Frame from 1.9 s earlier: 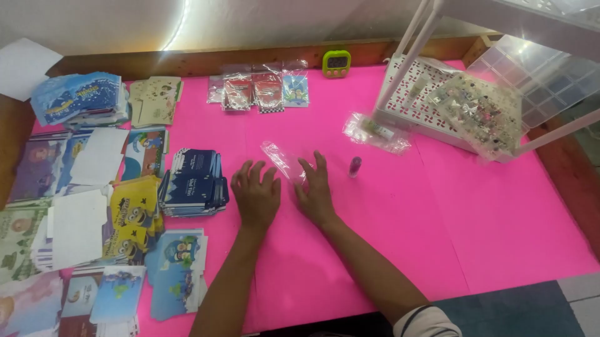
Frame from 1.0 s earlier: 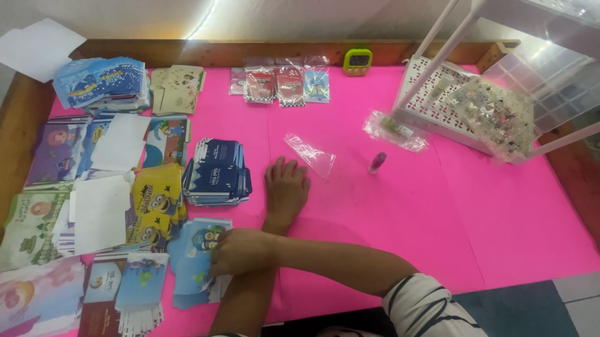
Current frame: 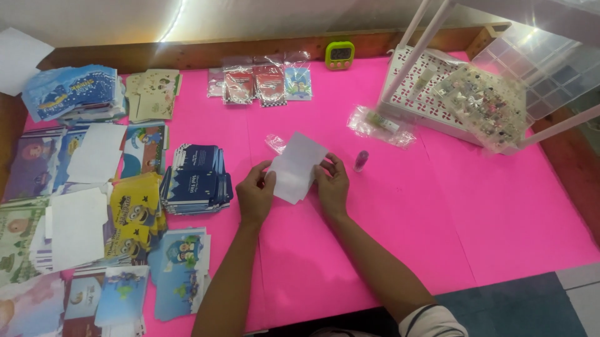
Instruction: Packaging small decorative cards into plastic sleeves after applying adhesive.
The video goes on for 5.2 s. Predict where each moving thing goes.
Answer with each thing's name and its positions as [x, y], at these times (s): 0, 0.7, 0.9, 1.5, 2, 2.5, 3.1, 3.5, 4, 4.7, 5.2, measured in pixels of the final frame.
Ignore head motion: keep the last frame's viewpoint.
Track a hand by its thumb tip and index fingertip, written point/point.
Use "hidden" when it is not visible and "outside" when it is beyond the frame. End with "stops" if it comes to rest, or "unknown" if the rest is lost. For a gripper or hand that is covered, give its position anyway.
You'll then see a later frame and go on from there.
light blue illustrated paper card with white back: [297, 168] [292, 168] [291, 169] [301, 173] [301, 173] [301, 173] [301, 173] [301, 173] [301, 173] [312, 178] [311, 178]
purple glue stick: [361, 161] [361, 161] [361, 161] [360, 162] [339, 158] [327, 183] [309, 193] [306, 194] [325, 188] [351, 164] [337, 173]
left hand: [272, 174]/[270, 163] [267, 175]/[266, 162] [270, 174]/[273, 169] [289, 185]/[297, 180] [295, 188]/[298, 174] [286, 185]/[295, 171] [287, 184]/[297, 173] [287, 185]/[297, 174] [287, 186]/[298, 177] [295, 200]/[310, 182] [287, 188]/[285, 167]
right hand: [316, 168]/[328, 155] [309, 179]/[315, 160] [338, 181]/[351, 169] [351, 168]/[362, 155] [342, 170]/[347, 154] [338, 179]/[349, 162] [307, 196]/[315, 180] [302, 201]/[301, 189] [323, 190]/[320, 179] [354, 166]/[367, 159] [345, 171]/[354, 163]

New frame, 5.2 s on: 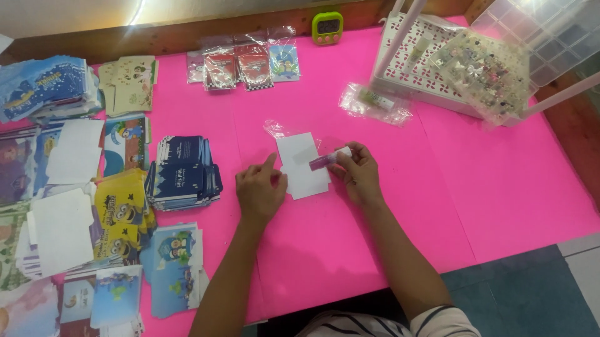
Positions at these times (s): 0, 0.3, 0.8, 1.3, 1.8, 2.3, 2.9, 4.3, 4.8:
light blue illustrated paper card with white back: [303, 166] [304, 166] [312, 184] [310, 185] [309, 185] [310, 185] [308, 180] stops
purple glue stick: [329, 158] [326, 166] [350, 151] [325, 161] [325, 161] [327, 158] [331, 155] [307, 191] [322, 182]
left hand: [278, 177]/[275, 156] [287, 181]/[286, 155] [292, 179]/[294, 169] [293, 184]/[287, 175] [293, 184]/[289, 172] [302, 188]/[302, 178] [311, 196]/[316, 191] [277, 187]/[294, 157] [278, 187]/[297, 170]
right hand: [338, 156]/[347, 146] [336, 160]/[341, 150] [362, 146]/[366, 138] [337, 154]/[340, 146] [337, 154]/[341, 148] [339, 152]/[342, 147] [344, 150]/[347, 146] [304, 198]/[300, 186] [319, 186]/[318, 173]

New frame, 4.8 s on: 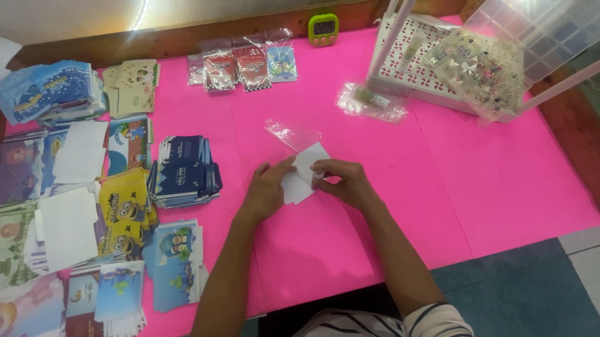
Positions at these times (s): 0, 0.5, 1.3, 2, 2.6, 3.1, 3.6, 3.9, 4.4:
purple glue stick: [317, 178] [330, 182] [364, 141] [360, 137] stops
left hand: [276, 184]/[294, 168] [276, 185]/[294, 169] [303, 187]/[301, 174] [309, 193]/[310, 184] [307, 191]/[306, 185] [300, 200]/[293, 159] [270, 171]/[268, 168] [270, 171]/[268, 170] [265, 184]/[270, 168]
right hand: [315, 182]/[313, 169] [338, 188]/[332, 173] [353, 145]/[364, 133] [357, 146]/[371, 127] [315, 186]/[314, 183] [316, 185]/[312, 180] [307, 194]/[309, 195] [287, 204]/[302, 192] [292, 198]/[302, 194]

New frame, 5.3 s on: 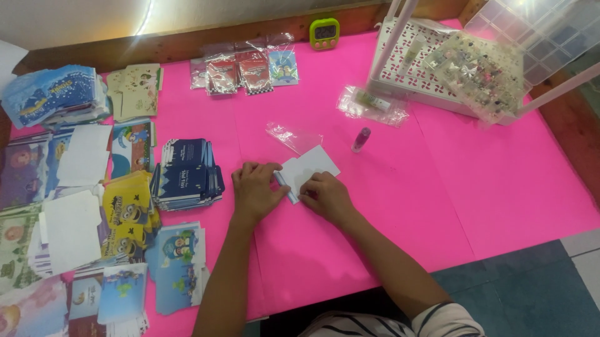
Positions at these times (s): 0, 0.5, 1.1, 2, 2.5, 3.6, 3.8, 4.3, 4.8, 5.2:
light blue illustrated paper card with white back: [306, 172] [305, 171] [306, 171] [304, 174] [305, 173] [294, 180] [294, 180] [294, 178] [274, 159] [266, 165]
clear plastic sleeve: [295, 139] [295, 139] [295, 139] [295, 139] [295, 139] [295, 139] [295, 139] [295, 139] [295, 139] [299, 159]
left hand: [288, 189]/[280, 170] [282, 180]/[268, 157] [292, 191]/[279, 157] [294, 195]/[296, 174] [295, 195]/[296, 175] [280, 185]/[273, 157] [276, 180]/[272, 171] [255, 168]/[261, 161] [262, 166]/[247, 146] [260, 166]/[262, 159]
right hand: [302, 195]/[304, 194] [298, 196]/[302, 195] [302, 193]/[300, 188] [325, 172]/[328, 159] [322, 168]/[328, 151] [312, 187]/[305, 182] [311, 186]/[305, 182] [311, 181]/[310, 165] [309, 174]/[312, 156] [306, 178]/[309, 174]

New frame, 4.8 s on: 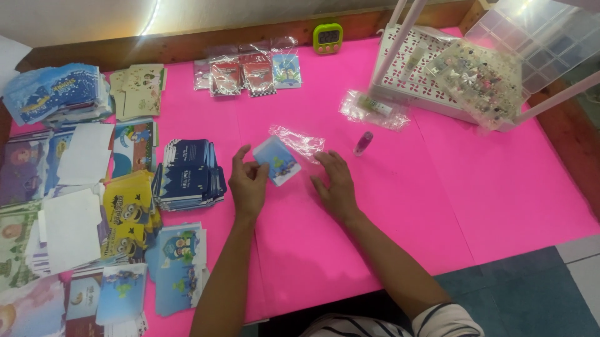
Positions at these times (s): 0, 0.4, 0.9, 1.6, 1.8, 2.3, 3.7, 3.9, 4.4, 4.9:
light blue illustrated paper card with white back: [277, 160] [268, 166] [276, 171] [293, 186] [294, 189] [296, 193] [281, 165] [289, 178] [292, 176] [291, 190]
clear plastic sleeve: [299, 142] [302, 161] [299, 162] [303, 187] [309, 192] [316, 198] [321, 207] stops
left hand: [264, 167]/[250, 147] [262, 167]/[264, 160] [268, 165]/[277, 164] [292, 184]/[291, 186] [294, 187]/[292, 189] [296, 189]/[294, 191] [270, 171]/[270, 170] [277, 178]/[279, 180] [268, 174]/[275, 156] [284, 191]/[289, 165]
right hand: [311, 176]/[315, 158] [307, 180]/[310, 176] [322, 170]/[314, 171] [304, 187]/[307, 169] [316, 174]/[309, 173] [315, 172]/[310, 170] [311, 187]/[311, 183] [313, 185]/[314, 181] [312, 187]/[311, 174] [309, 190]/[307, 181]

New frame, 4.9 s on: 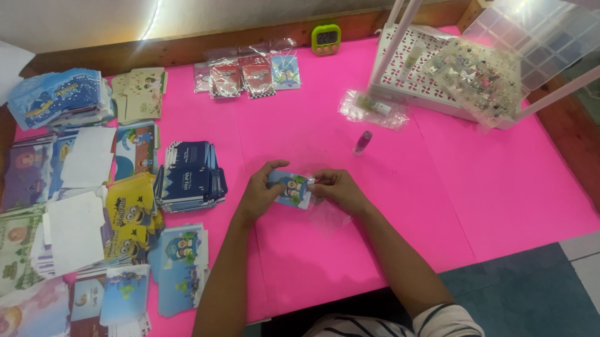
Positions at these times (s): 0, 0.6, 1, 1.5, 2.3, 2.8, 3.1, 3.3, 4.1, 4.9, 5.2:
light blue illustrated paper card with white back: [291, 189] [296, 195] [295, 196] [299, 198] [306, 178] [320, 199] [320, 201] [320, 202] [316, 198] [287, 96] [287, 77]
clear plastic sleeve: [323, 207] [324, 216] [325, 216] [321, 213] [316, 196] [316, 194] [317, 195] [317, 195] [314, 191] [287, 90] [286, 71]
left hand: [283, 191]/[288, 165] [288, 193]/[295, 164] [287, 193]/[294, 161] [293, 196]/[299, 161] [286, 175]/[286, 163] [302, 189]/[301, 180] [303, 190]/[304, 181] [303, 193]/[306, 183] [297, 184]/[299, 173] [283, 137]/[262, 110] [283, 137]/[267, 111]
right hand: [309, 189]/[307, 180] [306, 195]/[302, 187] [312, 203]/[301, 183] [310, 196]/[302, 179] [313, 180]/[312, 164] [314, 180]/[312, 166] [312, 178]/[312, 173] [314, 175]/[312, 173] [314, 176]/[313, 163] [294, 113]/[292, 107] [295, 94]/[293, 88]

